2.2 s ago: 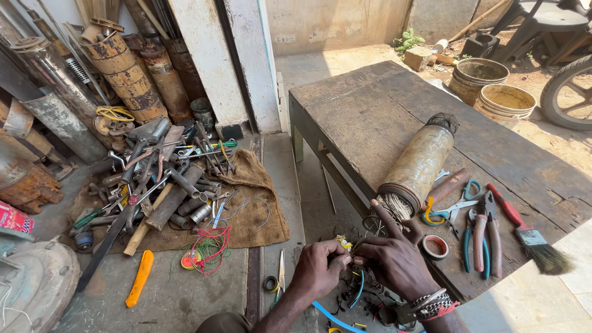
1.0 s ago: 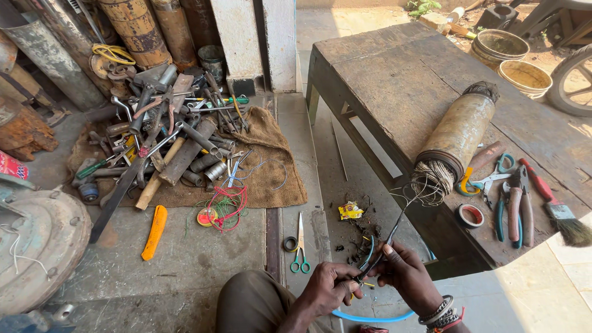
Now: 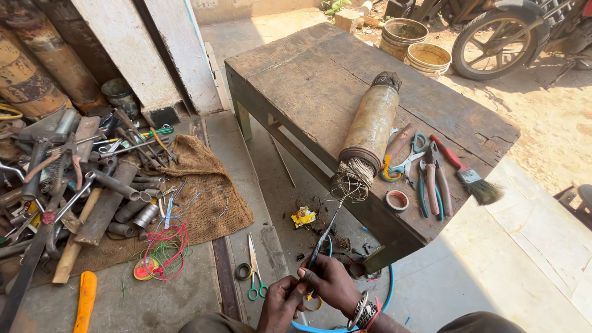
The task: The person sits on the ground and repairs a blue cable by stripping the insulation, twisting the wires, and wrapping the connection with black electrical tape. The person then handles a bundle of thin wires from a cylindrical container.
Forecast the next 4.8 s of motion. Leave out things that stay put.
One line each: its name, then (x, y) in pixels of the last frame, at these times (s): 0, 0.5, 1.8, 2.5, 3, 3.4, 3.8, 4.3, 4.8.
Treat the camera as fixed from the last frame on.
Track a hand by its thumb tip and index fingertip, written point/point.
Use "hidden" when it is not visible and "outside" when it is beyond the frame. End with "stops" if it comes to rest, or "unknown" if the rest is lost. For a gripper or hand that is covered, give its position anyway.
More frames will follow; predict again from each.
blue cable with taped splice: (308, 268) (297, 281) (280, 319) (280, 319) (280, 319) (280, 319) (286, 287) (265, 287) (269, 289)
yellow-backed strip of rubber tape: (387, 170) (387, 170) (286, 288) (299, 297) (302, 299) (295, 296) (314, 294) (343, 267) (322, 287)
left hand: (304, 284)/(304, 294) (310, 289)/(302, 294) (283, 271)/(284, 269) (296, 299)/(298, 280) (279, 291)/(272, 262) (287, 284)/(282, 270) (307, 284)/(309, 291) (294, 283)/(299, 275) (298, 286)/(293, 261)
right hand: (300, 272)/(305, 277) (402, 173)/(406, 171) (322, 275)/(316, 271) (301, 308)/(309, 297) (319, 307)/(318, 291) (302, 301)/(304, 297) (313, 270)/(312, 270) (338, 256)/(331, 257) (318, 274)/(315, 275)

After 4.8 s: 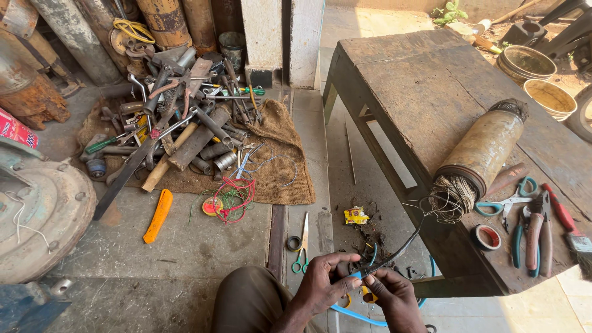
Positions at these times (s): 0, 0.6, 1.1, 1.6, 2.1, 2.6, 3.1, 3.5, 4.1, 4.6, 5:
blue cable with taped splice: (358, 275) (357, 277) (357, 276) (357, 276) (344, 265) (351, 279) (353, 275) (364, 276) (348, 261) (369, 280) (360, 276)
yellow-backed strip of rubber tape: (367, 292) (366, 299) (369, 300) (370, 300) (370, 288) (362, 255) (359, 260) (359, 277) (392, 309) (366, 264) (357, 285)
left hand: (359, 282)/(356, 257) (358, 282)/(359, 270) (357, 281)/(357, 265) (357, 281)/(359, 265) (348, 265)/(349, 253) (352, 278)/(350, 272) (358, 273)/(356, 267) (355, 271)/(354, 264) (347, 262)/(345, 255) (364, 283)/(363, 276) (355, 275)/(356, 270)
right hand: (371, 279)/(366, 278) (368, 280)/(363, 282) (370, 279)/(365, 280) (370, 278)/(364, 281) (377, 299)/(383, 308) (356, 254)/(356, 252) (382, 263)/(385, 237) (356, 283)/(356, 263) (393, 277)/(382, 279) (383, 252)/(379, 258) (365, 282)/(360, 281)

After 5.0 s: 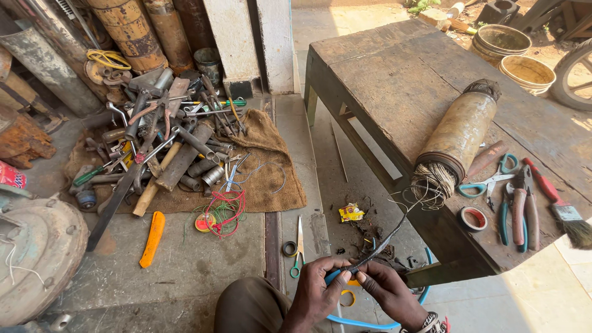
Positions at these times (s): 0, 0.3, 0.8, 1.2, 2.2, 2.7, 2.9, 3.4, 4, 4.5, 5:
blue cable with taped splice: (339, 273) (326, 262) (345, 274) (352, 276) (338, 275) (296, 248) (316, 256) (324, 270) (347, 277) (358, 281) (347, 277)
yellow-backed strip of rubber tape: (352, 281) (359, 283) (373, 295) (371, 278) (354, 276) (383, 285) (381, 269) (342, 258) (342, 258) (347, 258) (347, 258)
left hand: (347, 272)/(348, 267) (338, 259)/(336, 258) (354, 276)/(349, 263) (361, 276)/(360, 265) (346, 272)/(352, 266) (313, 243)/(314, 237) (326, 252)/(328, 248) (336, 264)/(339, 262) (347, 279)/(345, 274) (360, 286)/(358, 275) (344, 281)/(351, 280)
right hand: (360, 277)/(356, 277) (363, 289)/(371, 301) (353, 253)/(360, 261) (366, 258)/(365, 237) (354, 286)/(354, 270) (395, 274)/(393, 291) (384, 274)/(390, 274) (358, 282)/(343, 265) (368, 260)/(358, 251) (355, 262)/(350, 258) (370, 297)/(364, 282)

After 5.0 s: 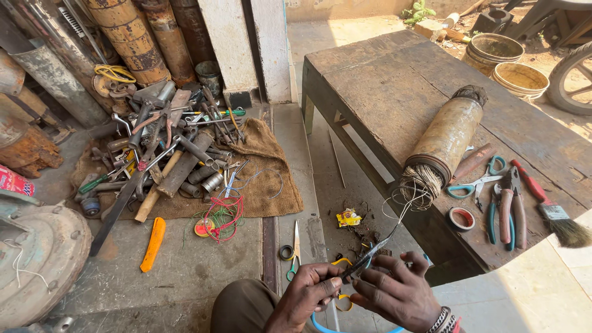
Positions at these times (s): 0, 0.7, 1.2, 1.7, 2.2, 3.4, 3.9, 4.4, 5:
blue cable with taped splice: (340, 278) (331, 285) (339, 283) (341, 287) (353, 264) (344, 279) (333, 276) (322, 270) (332, 258)
black electrical tape roll with red core: (461, 219) (461, 219) (461, 219) (461, 219) (461, 219) hidden (406, 243) (361, 270) (358, 275)
left hand: (337, 282)/(345, 282) (342, 284)/(337, 279) (350, 283)/(345, 284) (343, 279)/(345, 282) (351, 264)/(351, 268) (350, 276)/(352, 279) (337, 282)/(342, 277) (343, 268)/(343, 259) (344, 268)/(342, 266)
right hand: (361, 297)/(355, 281) (361, 276)/(355, 267) (351, 259)/(352, 253) (347, 289)/(345, 284) (357, 275)/(363, 280) (443, 225)/(453, 205) (402, 259)/(403, 229) (356, 289)/(357, 256) (349, 292)/(354, 259)

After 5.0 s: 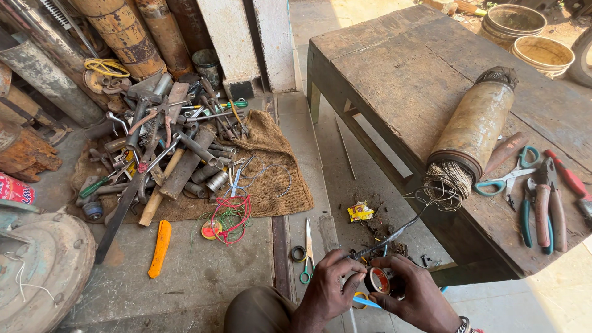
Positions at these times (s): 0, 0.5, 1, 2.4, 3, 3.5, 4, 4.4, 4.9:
blue cable with taped splice: (350, 263) (343, 265) (360, 266) (362, 267) (362, 268) (361, 264) (353, 258) (351, 265) (361, 271)
black electrical tape roll with red core: (378, 281) (378, 279) (394, 267) (376, 273) (376, 275) (375, 271) (374, 273) (365, 254) (365, 251)
left hand: (363, 275)/(360, 272) (356, 265)/(356, 265) (362, 273)/(366, 274) (361, 274)/(363, 255) (363, 273)/(366, 259) (363, 269)/(364, 260) (355, 260)/(356, 254) (355, 267)/(353, 260) (364, 279)/(359, 268)
right hand: (369, 299)/(372, 262) (376, 297)/(372, 265) (404, 280)/(390, 248) (384, 278)/(376, 255) (387, 280)/(383, 259) (382, 279)/(375, 253) (372, 281)/(399, 263) (368, 267)/(385, 238) (357, 247)/(370, 245)

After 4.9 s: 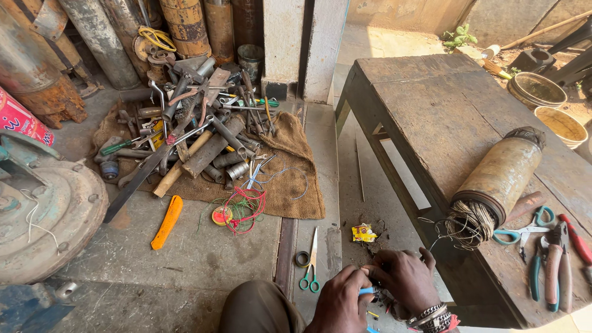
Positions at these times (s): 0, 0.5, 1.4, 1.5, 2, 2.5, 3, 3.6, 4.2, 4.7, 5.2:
blue cable with taped splice: (366, 290) (358, 278) (365, 287) (365, 285) (357, 282) (373, 293) (362, 286) (370, 295) (368, 289) (376, 293) (365, 284)
black electrical tape roll with red core: (374, 272) (370, 292) (374, 273) (379, 266) (380, 299) (377, 277) (377, 303) (381, 278) (378, 292) (393, 271) (378, 292)
left hand: (368, 299)/(365, 287) (363, 280)/(361, 275) (366, 294)/(369, 275) (371, 291)/(371, 274) (366, 284)/(365, 276) (379, 301)/(376, 291) (371, 288)/(368, 283) (379, 301)/(376, 284) (378, 290)/(377, 281) (381, 299)/(379, 290) (376, 282)/(375, 275)
right hand: (366, 267)/(377, 267) (391, 290)/(411, 283) (367, 269)/(384, 253) (377, 261)/(392, 249) (383, 312)/(405, 304) (375, 271)/(392, 251) (372, 314)/(388, 297) (378, 273)/(394, 250) (374, 309)/(401, 287) (391, 284)/(417, 265) (385, 302)/(407, 285)

